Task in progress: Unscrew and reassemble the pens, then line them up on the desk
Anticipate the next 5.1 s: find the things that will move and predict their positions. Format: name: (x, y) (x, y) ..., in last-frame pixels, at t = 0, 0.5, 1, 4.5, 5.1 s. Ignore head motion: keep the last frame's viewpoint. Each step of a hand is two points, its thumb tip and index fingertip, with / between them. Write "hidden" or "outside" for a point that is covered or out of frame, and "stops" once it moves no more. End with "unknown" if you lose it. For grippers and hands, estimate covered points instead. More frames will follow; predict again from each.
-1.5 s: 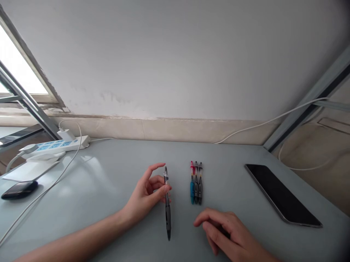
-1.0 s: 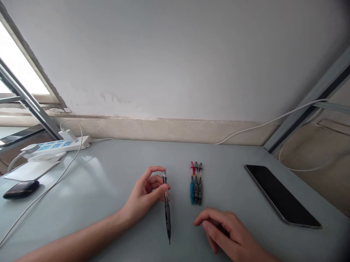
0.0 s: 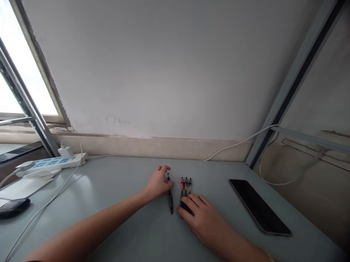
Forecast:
pen with blue grip and red clip: (183, 192) (182, 194) (183, 192) (176, 212) (175, 211)
left hand: (174, 176)/(172, 171) (164, 216)/(179, 206) (174, 212)/(182, 213) (157, 207)/(157, 217) (156, 207)/(156, 217)
right hand: (186, 215)/(178, 211) (184, 219)/(185, 226) (187, 213)/(184, 218) unknown

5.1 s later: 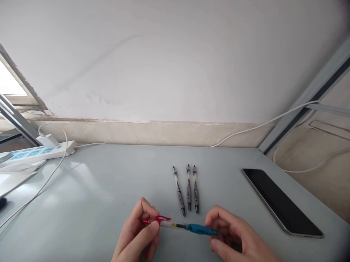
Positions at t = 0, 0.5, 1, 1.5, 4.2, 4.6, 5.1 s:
pen with blue grip and red clip: (182, 226) (187, 225) (192, 218) (186, 228) (182, 230) (166, 208) (162, 212)
left hand: (155, 213)/(155, 222) (152, 211)/(154, 221) (149, 208)/(152, 219) (162, 221)/(160, 230) (156, 215)/(157, 222) (165, 192)/(169, 184) (169, 187)/(164, 171)
right hand: (203, 236)/(209, 239) (211, 227)/(221, 229) (229, 223)/(236, 225) (208, 227)/(215, 231) unknown

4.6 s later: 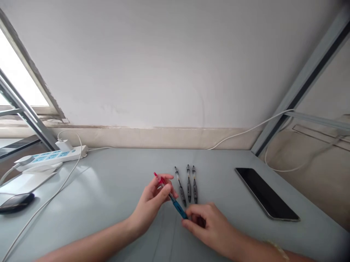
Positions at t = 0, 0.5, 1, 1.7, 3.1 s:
pen with blue grip and red clip: (171, 196) (168, 200) (167, 195) (166, 197) (176, 183)
left hand: (171, 182)/(173, 178) (173, 180)/(168, 168) (172, 178)/(165, 169) (171, 178)/(165, 169) (178, 186)/(179, 176)
right hand: (183, 221)/(194, 231) (184, 212)/(181, 227) (186, 211)/(183, 228) (187, 211)/(185, 229) (193, 202)/(187, 204)

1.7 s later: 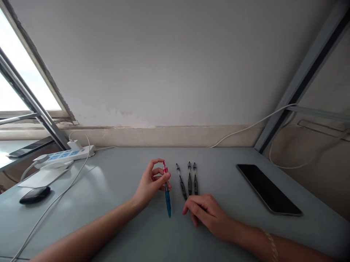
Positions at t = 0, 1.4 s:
pen with blue grip and red clip: (167, 189) (177, 178)
left hand: (172, 171)/(165, 164) (179, 181)/(180, 172)
right hand: (186, 202)/(184, 219) (193, 195)/(187, 197)

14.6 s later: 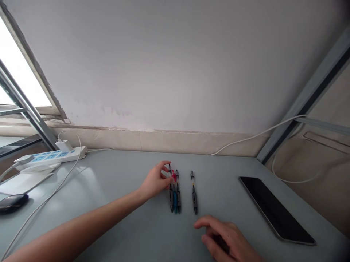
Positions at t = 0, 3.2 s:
black gel pen with grey grip: (194, 193) (184, 225)
left hand: (173, 177)/(171, 164) (161, 215)/(159, 225)

